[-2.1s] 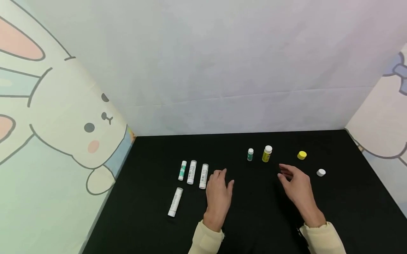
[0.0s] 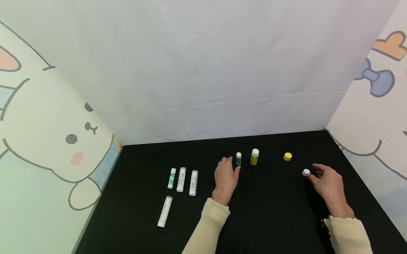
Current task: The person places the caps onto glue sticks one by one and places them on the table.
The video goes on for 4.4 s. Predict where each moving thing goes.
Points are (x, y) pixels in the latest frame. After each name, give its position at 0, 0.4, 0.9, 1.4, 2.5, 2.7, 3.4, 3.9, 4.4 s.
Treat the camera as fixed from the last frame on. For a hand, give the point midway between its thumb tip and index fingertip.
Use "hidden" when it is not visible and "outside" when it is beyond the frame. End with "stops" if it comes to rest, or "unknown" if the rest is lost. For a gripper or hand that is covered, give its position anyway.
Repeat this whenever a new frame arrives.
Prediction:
green and white glue stick: (238, 159) (238, 159) (238, 159) (238, 159) (236, 161) (235, 163) (233, 170) (231, 172) (229, 175)
white glue stick cap: (306, 172) (306, 172) (306, 172) (306, 173) (303, 172) (301, 171) (288, 172) (277, 171) (265, 172)
left hand: (237, 163) (239, 161) (241, 161) (241, 160) (239, 164) (238, 166) (237, 173) (235, 175) (233, 179)
right hand: (317, 171) (313, 172) (310, 173) (309, 174) (309, 174) (306, 173) (292, 173) (281, 173) (268, 173)

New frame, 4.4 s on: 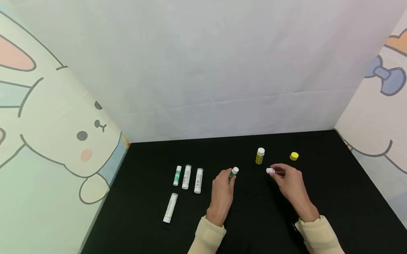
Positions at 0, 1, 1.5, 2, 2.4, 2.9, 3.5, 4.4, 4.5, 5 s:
green and white glue stick: (233, 174) (232, 180) (229, 183) (229, 184) (228, 184) (227, 186) (228, 188) (224, 194) (223, 195) (211, 198)
white glue stick cap: (270, 171) (254, 174) (245, 176) (238, 178) (237, 179) (234, 181) (233, 184) (227, 190) (226, 191) (214, 193)
left hand: (237, 177) (236, 184) (233, 186) (232, 187) (232, 188) (231, 188) (231, 190) (227, 201) (225, 199) (215, 202)
right hand: (274, 172) (256, 175) (247, 178) (240, 180) (239, 181) (236, 183) (235, 185) (228, 192) (226, 192) (215, 194)

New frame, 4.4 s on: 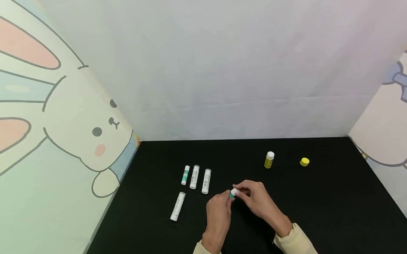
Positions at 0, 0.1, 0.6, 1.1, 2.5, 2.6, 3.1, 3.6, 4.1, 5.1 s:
green and white glue stick: (231, 195) (230, 196) (219, 198) (209, 200) (191, 207) stops
white glue stick cap: (235, 191) (233, 192) (222, 194) (213, 194) (192, 200) stops
left hand: (234, 203) (232, 201) (222, 203) (213, 203) (190, 214) (190, 213) (190, 214) (189, 213) (193, 207) (231, 194)
right hand: (235, 194) (233, 193) (222, 195) (213, 196) (190, 203) (190, 203) (191, 208) (190, 206) (196, 202) (241, 187)

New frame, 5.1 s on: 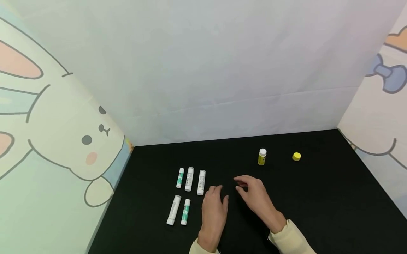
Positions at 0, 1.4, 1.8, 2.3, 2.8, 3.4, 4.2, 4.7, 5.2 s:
left hand: (226, 194) (240, 186) (246, 181) (251, 173) (256, 166) (259, 161) (265, 158) stops
right hand: (236, 186) (277, 173) (287, 168) (295, 162) (302, 157) (298, 154) (296, 157) stops

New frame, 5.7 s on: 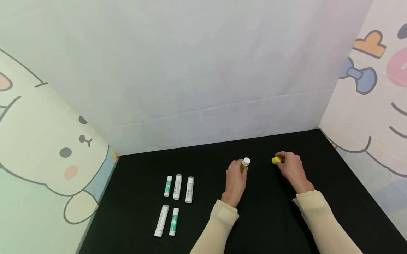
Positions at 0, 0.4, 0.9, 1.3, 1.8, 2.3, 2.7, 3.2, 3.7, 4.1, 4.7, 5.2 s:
yellow glue stick: (244, 165) (242, 169) (239, 172) (235, 175) (231, 178) (227, 182) (223, 185) (218, 189) (215, 194) (212, 197) (212, 202) (212, 204)
yellow glue stick cap: (276, 160) (273, 160) (267, 161) (261, 164) (255, 166) (248, 170) (241, 173) (233, 179) (226, 184) (221, 189) (219, 193) (218, 195)
left hand: (250, 167) (247, 171) (244, 176) (240, 178) (236, 181) (232, 184) (227, 187) (222, 192) (219, 196) (217, 200) (217, 203) (218, 204)
right hand: (279, 160) (275, 161) (269, 162) (264, 165) (258, 166) (250, 171) (243, 175) (235, 181) (228, 186) (224, 191) (221, 195) (220, 196)

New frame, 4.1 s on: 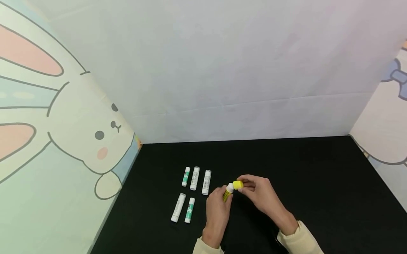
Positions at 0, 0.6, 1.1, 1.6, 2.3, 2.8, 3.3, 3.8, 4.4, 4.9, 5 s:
yellow glue stick: (228, 192) (227, 196) (227, 198) (227, 198) (227, 198) (227, 201) (227, 202) (221, 200) (212, 203) (207, 206) (206, 206)
yellow glue stick cap: (238, 185) (235, 188) (234, 190) (233, 192) (232, 193) (231, 196) (231, 197) (225, 196) (216, 196) (209, 197) (208, 198)
left hand: (233, 195) (232, 199) (232, 200) (232, 199) (232, 202) (233, 204) (232, 205) (226, 204) (215, 205) (208, 209) (207, 210)
right hand: (240, 187) (237, 190) (236, 192) (234, 194) (230, 198) (229, 201) (228, 203) (223, 199) (214, 198) (208, 199) (207, 199)

